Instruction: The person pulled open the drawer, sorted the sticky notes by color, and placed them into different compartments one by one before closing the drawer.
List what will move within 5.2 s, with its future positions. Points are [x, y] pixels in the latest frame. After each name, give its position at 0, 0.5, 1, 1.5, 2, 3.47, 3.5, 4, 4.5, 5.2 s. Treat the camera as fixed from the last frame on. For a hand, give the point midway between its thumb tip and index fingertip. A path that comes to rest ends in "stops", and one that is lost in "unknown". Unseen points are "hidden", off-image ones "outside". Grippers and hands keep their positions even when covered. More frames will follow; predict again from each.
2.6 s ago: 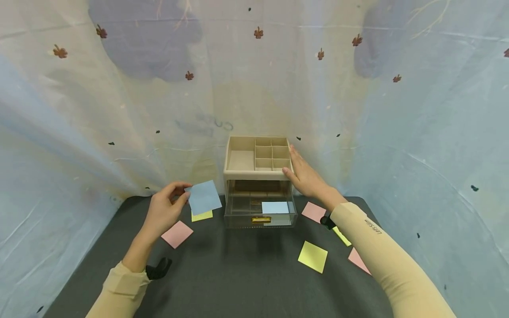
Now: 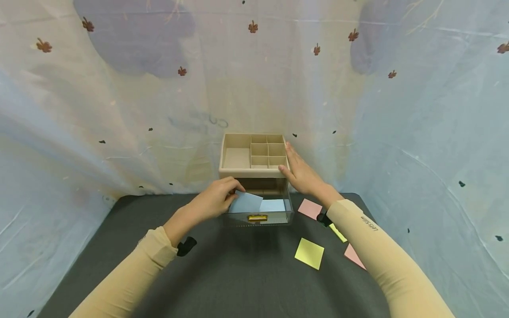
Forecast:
left hand: [237, 196] [237, 198] [239, 200] [238, 204] [238, 205] [237, 191] [236, 191] [236, 209] [240, 223] [248, 231]

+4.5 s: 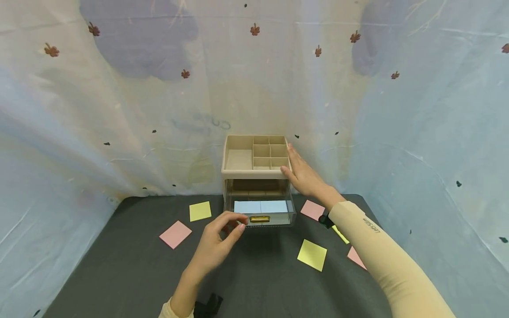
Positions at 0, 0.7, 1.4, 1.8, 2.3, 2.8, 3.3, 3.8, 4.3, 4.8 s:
blue sticky note: [248, 208] [248, 208] [248, 208] [248, 208] [247, 205] [247, 200] [247, 196] [246, 193] [247, 187] hidden
clear drawer with gold handle: [259, 211] [259, 211] [259, 211] [259, 211] [258, 208] [258, 205] [258, 200] [258, 196] [257, 191] [257, 187]
left hand: [243, 224] [251, 232] [251, 224] [252, 224] [252, 221] [251, 215] [251, 209] [250, 202] [250, 197] [250, 192]

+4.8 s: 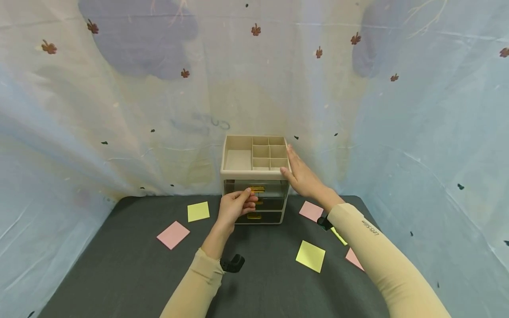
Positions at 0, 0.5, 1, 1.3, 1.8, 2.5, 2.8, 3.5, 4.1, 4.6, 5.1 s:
clear drawer with gold handle: [258, 204] [258, 204] [258, 204] [258, 204] [258, 204] [256, 203] [256, 202] [257, 206] [257, 211] [256, 216] [257, 220]
left hand: [250, 193] [249, 188] [248, 191] [246, 200] [246, 207] [248, 204] [248, 205] [249, 209] [249, 216] [250, 224] [251, 233]

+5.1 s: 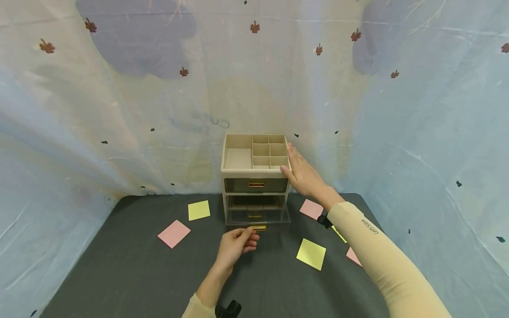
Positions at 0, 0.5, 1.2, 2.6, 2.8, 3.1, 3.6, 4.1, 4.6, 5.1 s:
left hand: [251, 231] [250, 237] [249, 238] [201, 237] [190, 234] [179, 230] [168, 225] [166, 228] [167, 233] [168, 237]

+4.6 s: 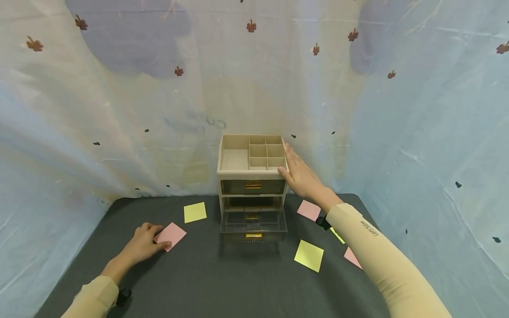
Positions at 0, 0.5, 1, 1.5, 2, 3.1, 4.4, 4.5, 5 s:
pink sticky note: [171, 237] [171, 236] [171, 236] [171, 235] [173, 235] [176, 226] [218, 203] [223, 202] [243, 205]
left hand: [162, 236] [163, 240] [163, 240] [163, 239] [161, 233] [163, 221] [205, 196] [210, 196] [232, 198]

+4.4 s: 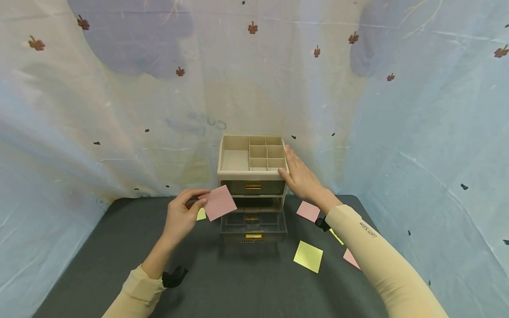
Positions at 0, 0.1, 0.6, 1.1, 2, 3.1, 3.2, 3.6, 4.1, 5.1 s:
pink sticky note: [218, 203] [223, 202] [243, 206] [258, 212] [269, 223] stops
left hand: [205, 197] [210, 196] [232, 199] [250, 204] [263, 216] [261, 221] [260, 221] [260, 222] [259, 215] [222, 161]

